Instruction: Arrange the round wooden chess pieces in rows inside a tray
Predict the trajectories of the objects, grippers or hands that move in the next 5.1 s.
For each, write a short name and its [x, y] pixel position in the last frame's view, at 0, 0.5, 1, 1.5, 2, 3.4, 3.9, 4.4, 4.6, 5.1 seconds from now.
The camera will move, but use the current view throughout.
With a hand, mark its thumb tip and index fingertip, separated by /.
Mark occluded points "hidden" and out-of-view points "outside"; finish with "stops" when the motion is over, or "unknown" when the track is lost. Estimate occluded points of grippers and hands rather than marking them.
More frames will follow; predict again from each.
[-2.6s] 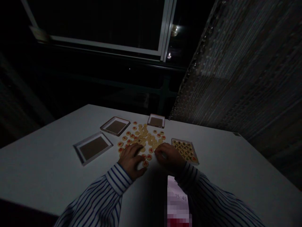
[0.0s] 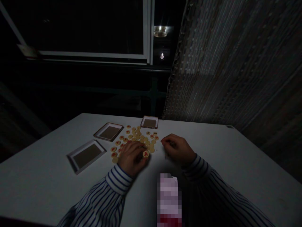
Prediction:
round wooden chess piece with red character: [146, 154] [159, 149] [168, 145] [174, 142] [174, 146] [176, 148] [182, 149] hidden hidden hidden
left hand: [145, 157]/[147, 151] [159, 152]/[161, 145] [169, 147]/[169, 142] [174, 144]/[173, 140] [174, 148]/[173, 144] [174, 145]/[174, 144] [167, 145]/[168, 144] stops
right hand: [164, 143]/[162, 143] [176, 144]/[173, 144] [183, 143]/[180, 144] [185, 143]/[183, 143] [180, 144]/[179, 144] [177, 151]/[175, 145] [182, 152]/[181, 147] [181, 156]/[180, 151] stops

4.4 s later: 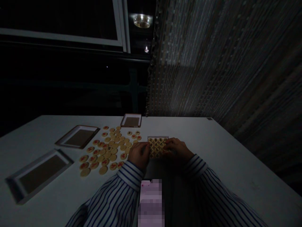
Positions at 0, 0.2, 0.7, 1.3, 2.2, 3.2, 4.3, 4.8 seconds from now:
left hand: [148, 145]/[150, 144] [149, 145]/[150, 145] [148, 146]/[150, 145] [149, 146]/[150, 145] [149, 146]/[150, 146] [149, 146]/[150, 146] [131, 138]/[131, 136] [113, 141]/[115, 140]
right hand: [165, 154]/[164, 149] [165, 155]/[163, 149] [165, 156]/[164, 151] [164, 156]/[164, 151] [165, 156]/[164, 152] [165, 155]/[164, 151] [172, 140]/[169, 139] [172, 137]/[169, 136]

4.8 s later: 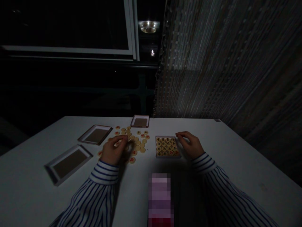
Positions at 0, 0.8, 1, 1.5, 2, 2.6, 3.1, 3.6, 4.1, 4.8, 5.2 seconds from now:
round wooden chess piece with red character: [133, 160] [133, 160] [132, 160] [132, 160] [132, 158] [134, 151] [140, 146] [151, 137] [156, 142] [157, 144] [158, 144]
left hand: [127, 138]/[127, 138] [132, 161]/[132, 154] [132, 163]/[132, 156] [132, 164]/[132, 157] [132, 162]/[133, 155] [134, 155]/[135, 150] [141, 148]/[140, 144] [153, 140]/[151, 136] [157, 145]/[156, 140] stops
right hand: [179, 137]/[176, 136] [147, 144]/[144, 143] [143, 151]/[140, 150] [143, 152]/[140, 151] [144, 151]/[141, 150] [151, 143]/[148, 141] [160, 136]/[156, 134] [163, 135]/[159, 133] [161, 139]/[159, 138] [160, 143]/[158, 142] [161, 142]/[158, 142]

